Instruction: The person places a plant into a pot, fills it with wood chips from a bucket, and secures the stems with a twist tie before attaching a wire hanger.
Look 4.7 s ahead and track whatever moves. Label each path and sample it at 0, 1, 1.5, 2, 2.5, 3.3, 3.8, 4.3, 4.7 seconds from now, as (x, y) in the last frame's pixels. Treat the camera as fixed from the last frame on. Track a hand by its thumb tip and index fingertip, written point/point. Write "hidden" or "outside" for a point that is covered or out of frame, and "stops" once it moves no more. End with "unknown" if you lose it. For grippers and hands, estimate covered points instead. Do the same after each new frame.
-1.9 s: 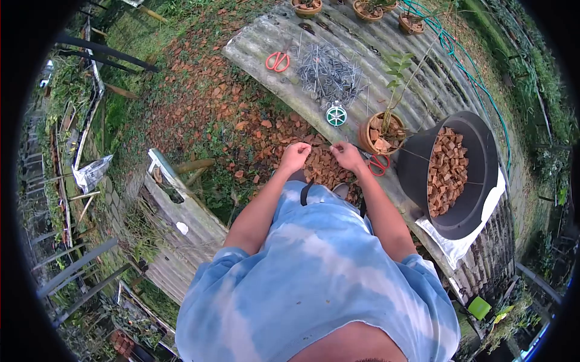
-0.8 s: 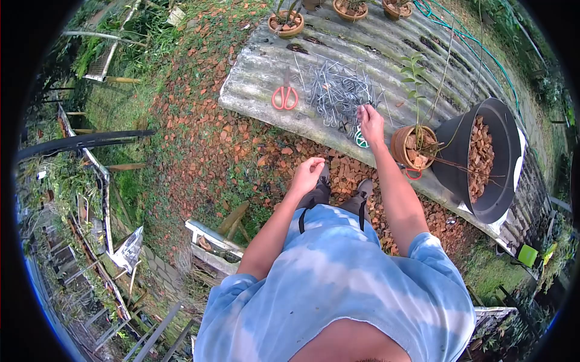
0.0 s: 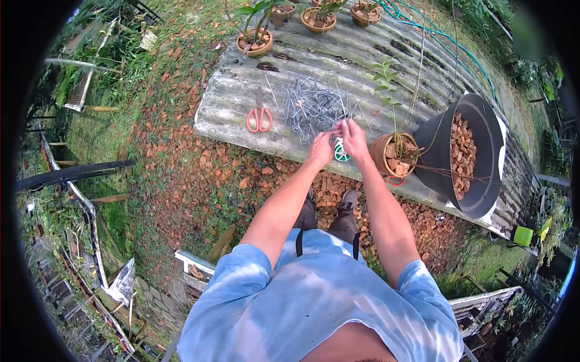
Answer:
thin gray metal wire piece: (343, 122) (338, 123) (335, 127) (335, 124) (337, 120) (337, 122) (339, 124) (335, 134) (338, 126)
left hand: (334, 142)/(331, 131) (328, 133)/(331, 129) (327, 134)/(330, 130) (327, 135)/(330, 131) (329, 135)/(331, 132) (328, 135)/(332, 130) (325, 136)/(329, 133) (324, 136)/(328, 132) (326, 131)/(330, 127)
right hand: (343, 121)/(338, 126) (341, 123)/(343, 119) (334, 122)/(341, 119) (340, 119)/(342, 117) (345, 115)/(346, 116) (344, 119)/(346, 118) (347, 119)/(354, 117) (339, 136)/(342, 132) (345, 127)/(349, 131)

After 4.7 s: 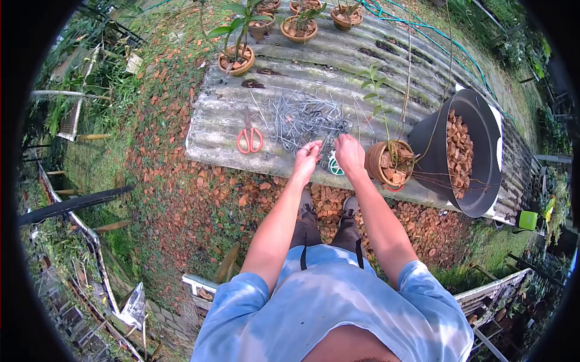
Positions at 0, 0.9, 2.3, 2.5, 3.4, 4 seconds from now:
thin gray metal wire piece: (330, 140) (318, 135) (333, 144) (332, 142) (334, 151) (337, 145)
left hand: (318, 146)/(321, 142) (311, 139)/(313, 136) (324, 142)/(326, 140) (325, 145)/(325, 141) (312, 141)/(321, 145) (335, 141)/(337, 135)
right hand: (337, 141)/(341, 144) (321, 129)/(324, 128) (340, 145)/(339, 145) (342, 145)/(342, 145) (347, 143)/(341, 142) (338, 156)/(343, 129)

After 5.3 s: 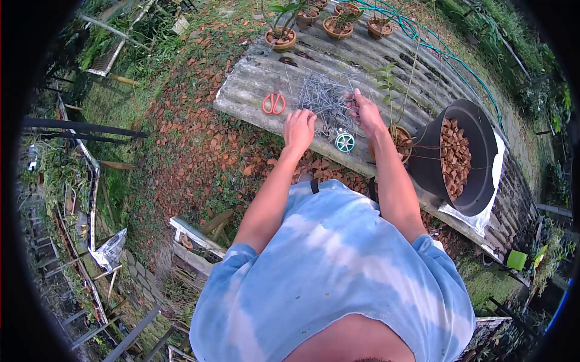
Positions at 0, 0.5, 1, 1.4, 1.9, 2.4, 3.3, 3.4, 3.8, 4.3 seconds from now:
thin gray metal wire piece: (348, 104) (346, 106) (346, 117) (354, 109) (356, 105) (368, 100) (377, 107) (369, 114) (358, 132) (365, 139)
left hand: (316, 118)/(310, 114) (330, 111)/(327, 111) (331, 105)/(330, 104) (329, 112)/(330, 110) (328, 104)/(329, 102) (325, 107)/(325, 105) (320, 89)/(322, 85) (324, 95)/(327, 94) (352, 131)/(353, 129) (360, 146)/(361, 140)
right hand: (356, 90)/(345, 97) (354, 90)/(345, 101) (353, 109)/(357, 103) (355, 109)/(356, 108) (358, 103)/(358, 103) (374, 98)/(372, 95) (390, 106)/(386, 101) (378, 116)/(374, 106) (368, 141)/(362, 123) (374, 139)/(369, 134)

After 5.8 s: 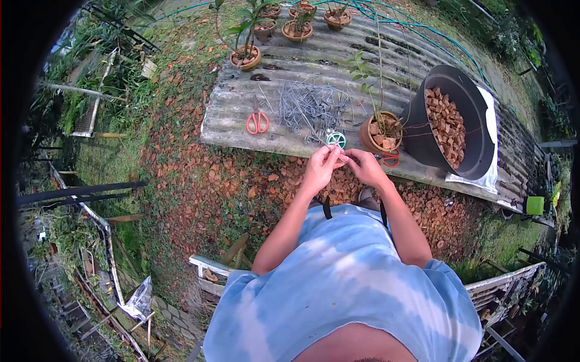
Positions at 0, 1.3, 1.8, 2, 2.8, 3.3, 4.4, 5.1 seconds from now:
thin gray metal wire piece: (342, 153) (388, 163) (375, 167) (374, 180) (410, 165) (414, 161) (374, 162) (384, 154)
left hand: (337, 149)/(343, 151) (390, 165)/(387, 156) (335, 162)/(333, 150) (340, 161)/(343, 154) (421, 159)/(423, 153) (427, 158)/(429, 151) (370, 156)/(376, 154) (378, 147)/(381, 145)
right hand: (345, 160)/(343, 155) (399, 175)/(392, 177) (393, 178)/(390, 171) (392, 184)/(389, 181) (402, 171)/(402, 163) (406, 167)/(403, 162) (379, 163)/(379, 161) (392, 158)/(393, 161)

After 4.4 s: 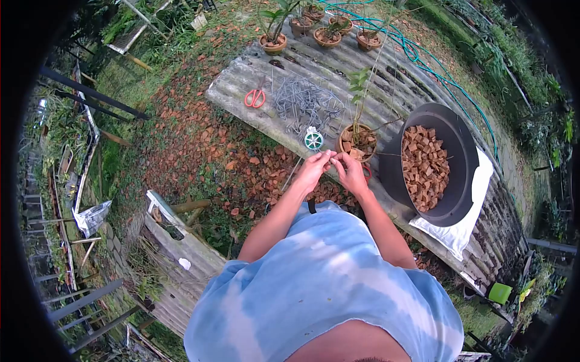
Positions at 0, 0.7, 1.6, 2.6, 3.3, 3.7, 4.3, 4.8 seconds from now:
thin gray metal wire piece: (330, 159) (343, 156) (372, 168) (348, 153) (356, 156) (363, 151) (357, 150) (352, 152)
left hand: (328, 152)/(336, 154) (339, 147)/(344, 148) (374, 166)/(374, 163) (333, 141)/(337, 141) (354, 145)/(356, 144) (361, 148)/(366, 145) (360, 145)/(363, 142) (348, 155)/(350, 149)
right hand: (333, 161)/(335, 160) (349, 163)/(350, 168) (373, 179)/(372, 173) (354, 165)/(357, 161) (360, 165)/(362, 162) (363, 158)/(367, 151) (350, 160)/(357, 151) (350, 158)/(354, 151)

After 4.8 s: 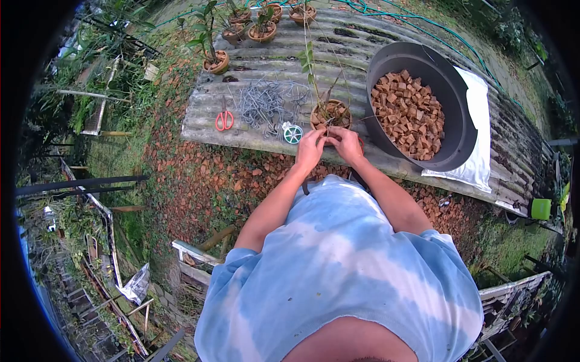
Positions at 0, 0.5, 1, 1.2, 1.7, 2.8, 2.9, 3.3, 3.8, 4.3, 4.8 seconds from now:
left hand: (325, 137)/(324, 130) (325, 142)/(326, 137) (326, 140)/(326, 137) (326, 139)/(325, 137) (323, 139)/(323, 137) (328, 137)/(329, 141) (327, 137)/(329, 140) (328, 136)/(330, 141) (329, 136)/(330, 146) (328, 135)/(328, 147) (328, 137)/(322, 147)
right hand: (328, 139)/(330, 130) (332, 139)/(333, 126) (335, 133)/(340, 123) (337, 121)/(340, 115) (332, 117)/(335, 117) (332, 118)/(336, 123) (332, 117)/(336, 122) (333, 117)/(335, 120) (332, 118)/(336, 122) (331, 118)/(334, 122) (332, 117)/(333, 117)

